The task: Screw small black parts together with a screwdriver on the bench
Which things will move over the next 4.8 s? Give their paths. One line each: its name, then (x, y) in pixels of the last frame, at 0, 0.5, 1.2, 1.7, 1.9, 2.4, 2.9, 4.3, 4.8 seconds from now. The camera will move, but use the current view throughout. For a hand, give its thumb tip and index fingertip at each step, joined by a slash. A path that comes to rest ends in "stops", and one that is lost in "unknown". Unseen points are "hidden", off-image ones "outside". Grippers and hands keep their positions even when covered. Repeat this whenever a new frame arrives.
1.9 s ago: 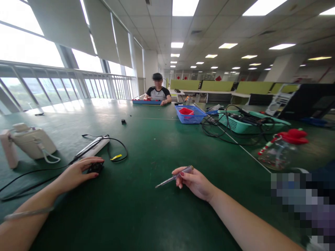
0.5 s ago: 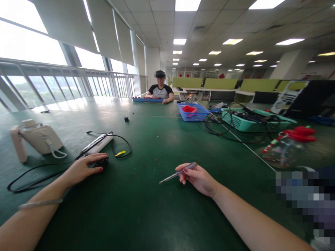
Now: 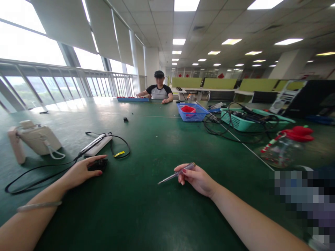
slim clear-handled screwdriver: (178, 174) (179, 172) (196, 167) (186, 181) (186, 181) (185, 182) (183, 187) (185, 185) (186, 184)
black plastic plug housing: (98, 165) (109, 160) (172, 169) (169, 167) stops
left hand: (104, 171)/(106, 155) (113, 163)/(115, 154) (173, 174)/(178, 161) (172, 173)/(174, 164) stops
right hand: (183, 170)/(176, 170) (183, 169)/(177, 169) (198, 154)/(194, 168) (184, 181)/(180, 182) (184, 181)/(180, 182) (182, 180)/(179, 182) (176, 185)/(178, 189) (179, 183)/(179, 188) (180, 181)/(180, 187)

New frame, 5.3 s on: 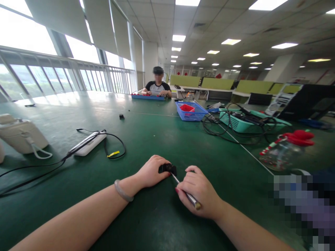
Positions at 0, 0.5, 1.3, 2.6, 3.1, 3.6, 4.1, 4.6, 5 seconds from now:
slim clear-handled screwdriver: (185, 191) (185, 190) (186, 189) (192, 165) (193, 164) (191, 164) (189, 163) (191, 166) (189, 170)
black plastic plug housing: (167, 169) (167, 168) (167, 168) (168, 168) (168, 169) (167, 169) (168, 169) (171, 175) (172, 177)
small black plug insert with metal terminals: hidden hidden hidden hidden hidden hidden hidden (174, 177) (177, 184)
left hand: (170, 174)/(172, 166) (170, 174)/(172, 165) (170, 175)/(172, 165) (170, 174)/(172, 165) (170, 174)/(172, 165) (170, 174)/(172, 165) (170, 176)/(173, 166) (173, 183)/(178, 173) (173, 183)/(180, 174)
right hand: (179, 188)/(178, 194) (178, 187)/(177, 192) (180, 186)/(179, 191) (190, 160)/(194, 162) (193, 159)/(195, 162) (190, 160)/(190, 162) (192, 159)/(189, 161) (194, 159)/(193, 162) (195, 159)/(194, 164)

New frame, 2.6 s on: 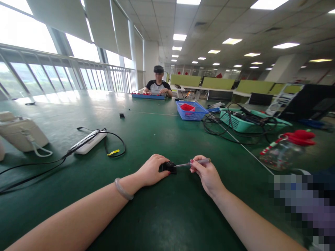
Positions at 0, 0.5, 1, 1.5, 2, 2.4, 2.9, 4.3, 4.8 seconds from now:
slim clear-handled screwdriver: (192, 164) (193, 163) (191, 163) (189, 162) (191, 166) (189, 170) (199, 170) (194, 169) (195, 173)
black plastic plug housing: (167, 167) (168, 168) (167, 168) (168, 169) (171, 174) (172, 176) (171, 173) stops
small black plug insert with metal terminals: hidden hidden hidden hidden (174, 176) (177, 183) (175, 197) stops
left hand: (170, 173)/(172, 164) (170, 173)/(172, 164) (170, 173)/(172, 164) (170, 175)/(173, 165) (173, 182)/(178, 172) (173, 182)/(180, 173) (173, 180)/(174, 169) stops
right hand: (191, 160)/(194, 162) (193, 158)/(195, 161) (190, 160)/(190, 161) (192, 158)/(189, 160) (194, 158)/(193, 162) (195, 158)/(194, 163) (197, 165)/(196, 171) (195, 165)/(192, 169) (194, 171)/(191, 175)

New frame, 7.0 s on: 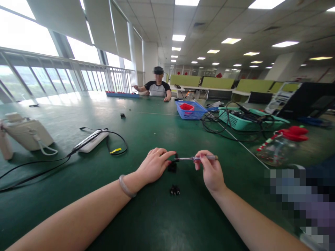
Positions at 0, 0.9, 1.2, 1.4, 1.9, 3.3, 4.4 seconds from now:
black plastic plug housing: (172, 166) (177, 176) (179, 180) (181, 182) hidden (103, 162) (104, 162)
left hand: (169, 160)/(175, 151) (181, 189)/(187, 173) (194, 214)/(195, 193) (187, 201)/(190, 193) (112, 179)/(122, 172) (100, 160)/(107, 155) (103, 165)/(113, 156)

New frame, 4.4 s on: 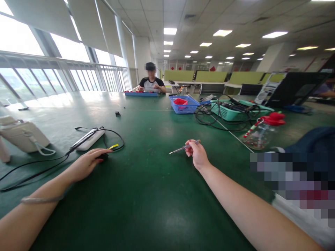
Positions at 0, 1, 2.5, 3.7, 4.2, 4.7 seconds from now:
slim clear-handled screwdriver: (185, 147) (186, 147) (185, 147) (173, 160) (172, 161) (171, 163)
black plastic plug housing: (103, 157) (99, 157) (99, 156) (161, 152) stops
left hand: (102, 159)/(111, 151) (99, 158)/(104, 150) (100, 158)/(103, 149) (164, 156)/(166, 147) stops
right hand: (188, 141)/(187, 144) (189, 141)/(187, 145) (188, 141)/(186, 144) (171, 161)/(169, 161) (171, 162)/(167, 161) (170, 165)/(166, 163)

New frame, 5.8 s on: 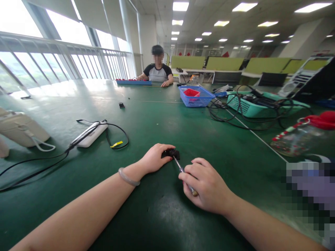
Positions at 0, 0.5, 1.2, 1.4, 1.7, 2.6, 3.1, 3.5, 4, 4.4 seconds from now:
slim clear-handled screwdriver: (184, 176) (183, 176) (183, 172) (185, 172) (185, 173) (187, 174) (187, 174) (187, 173) (189, 167) (194, 168)
right hand: (185, 182)/(179, 179) (180, 184)/(178, 179) (183, 178)/(178, 172) (184, 177)/(179, 174) (186, 179)/(181, 177) (188, 180)/(185, 182) (189, 180)/(185, 182) (189, 179)/(185, 180) (189, 171)/(185, 171) (191, 169)/(188, 167)

